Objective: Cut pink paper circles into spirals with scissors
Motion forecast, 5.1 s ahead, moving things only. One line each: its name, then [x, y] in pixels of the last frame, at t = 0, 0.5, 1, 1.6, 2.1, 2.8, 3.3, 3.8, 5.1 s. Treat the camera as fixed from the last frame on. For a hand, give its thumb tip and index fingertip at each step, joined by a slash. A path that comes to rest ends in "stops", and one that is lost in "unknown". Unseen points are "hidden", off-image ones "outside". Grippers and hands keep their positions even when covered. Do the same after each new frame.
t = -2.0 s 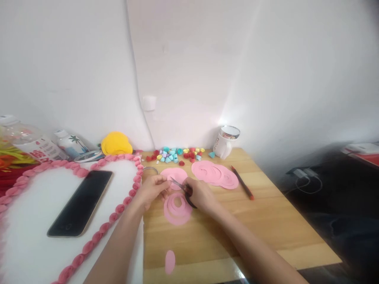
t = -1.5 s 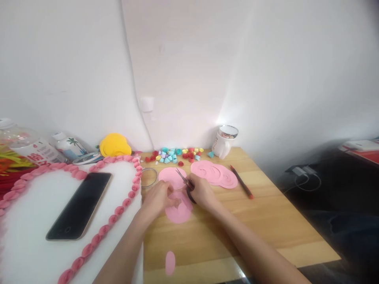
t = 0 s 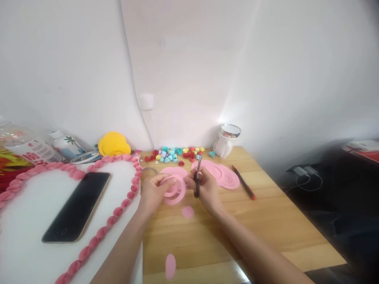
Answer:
black-handled scissors: [197, 176] [184, 189] [184, 191] [184, 191] [185, 193] [202, 177] [216, 168] [209, 171] [202, 175]
pink paper spiral: [174, 189] [169, 184] [169, 187] [168, 189] [167, 190] [180, 174] [204, 165] [205, 169] [205, 169]
left hand: [176, 180]/[175, 180] [174, 179]/[174, 181] [173, 180]/[173, 183] [172, 184]/[174, 186] [172, 186]/[174, 187] [169, 173]/[170, 170] [175, 189]/[179, 182] [174, 187]/[177, 189] [177, 178]/[176, 182]
right hand: [184, 180]/[192, 176] [175, 201]/[180, 194] [175, 204]/[182, 198] [177, 206]/[183, 199] [178, 206]/[182, 200] [188, 177]/[194, 173] [208, 164]/[214, 160] [202, 163]/[203, 164] [191, 174]/[196, 169]

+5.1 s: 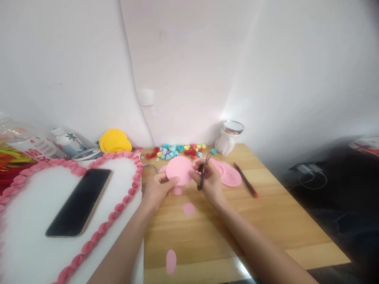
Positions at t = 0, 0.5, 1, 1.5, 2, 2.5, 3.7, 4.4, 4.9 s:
black-handled scissors: [203, 172] [185, 188] [186, 187] [185, 185] stops
pink paper circle: [179, 170] [167, 161] [168, 163] [169, 165] [169, 167] stops
right hand: [192, 171]/[197, 166] [175, 201]/[175, 187] [175, 197]/[179, 191] [174, 194]/[178, 189] [174, 193]/[176, 190] [175, 191]/[177, 191] [175, 191]/[180, 191] stops

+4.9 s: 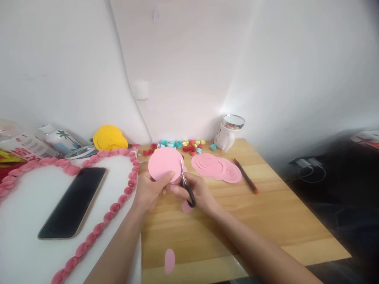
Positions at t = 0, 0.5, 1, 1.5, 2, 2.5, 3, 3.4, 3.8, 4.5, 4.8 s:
left hand: [173, 173]/[165, 188] [175, 173]/[173, 176] [178, 176]/[174, 177] [176, 175]/[171, 173] [176, 175]/[176, 175] [177, 176]/[176, 177] [176, 176]/[175, 176] [176, 176]/[177, 179] [176, 175]/[174, 178] [176, 176]/[175, 177] [175, 175]/[173, 181]

